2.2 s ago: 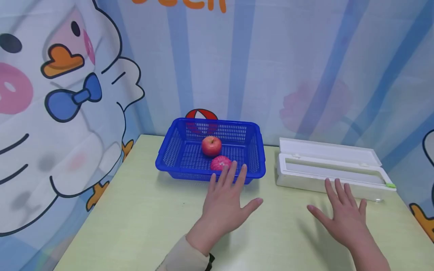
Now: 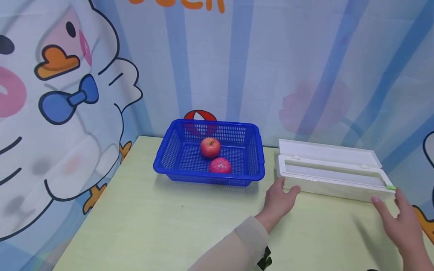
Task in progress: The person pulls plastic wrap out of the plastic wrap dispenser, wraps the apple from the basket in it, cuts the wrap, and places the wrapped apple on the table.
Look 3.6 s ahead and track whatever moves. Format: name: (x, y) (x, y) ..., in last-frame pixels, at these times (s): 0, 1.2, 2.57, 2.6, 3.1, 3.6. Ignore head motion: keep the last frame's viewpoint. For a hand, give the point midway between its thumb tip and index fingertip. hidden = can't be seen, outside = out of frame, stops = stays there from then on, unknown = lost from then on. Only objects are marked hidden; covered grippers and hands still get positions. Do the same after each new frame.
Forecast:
clear plastic wrap sheet: (334, 185) (338, 187) (339, 191) (339, 191) (345, 194) (343, 187)
left hand: (286, 179) (289, 179) (293, 182) (293, 182) (297, 180) (294, 172)

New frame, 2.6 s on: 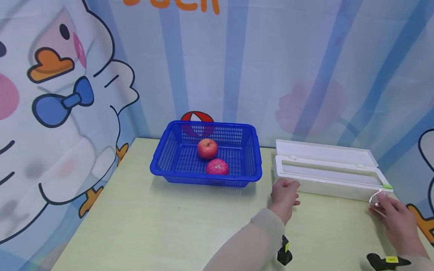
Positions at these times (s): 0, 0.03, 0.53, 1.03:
left hand: (290, 182) (290, 182) (294, 180) (291, 172)
right hand: (366, 186) (367, 186) (371, 190) (377, 184)

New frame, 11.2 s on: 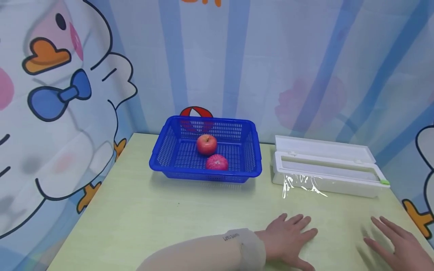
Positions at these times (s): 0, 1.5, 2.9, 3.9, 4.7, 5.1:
left hand: (308, 241) (244, 153) (211, 137) (209, 143) (209, 145) (208, 141)
right hand: (352, 222) (305, 185) (286, 197) (285, 205) stops

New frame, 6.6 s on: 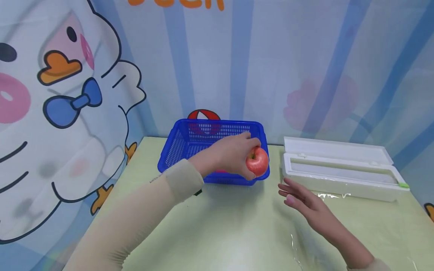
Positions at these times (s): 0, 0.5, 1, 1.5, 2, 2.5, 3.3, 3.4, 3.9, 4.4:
red apple with stem: (257, 161) (267, 184) (272, 195) (273, 195) (275, 196) (280, 198) (308, 195) (314, 198) (344, 209) (358, 219)
left hand: (254, 161) (262, 184) (266, 192) (269, 189) (267, 189) (274, 192) (302, 192) (308, 194) (333, 204) (346, 214)
right hand: (279, 184) (273, 180) (268, 184) (271, 184) (276, 186) (281, 187) (308, 188) (314, 189) (340, 197) (353, 205)

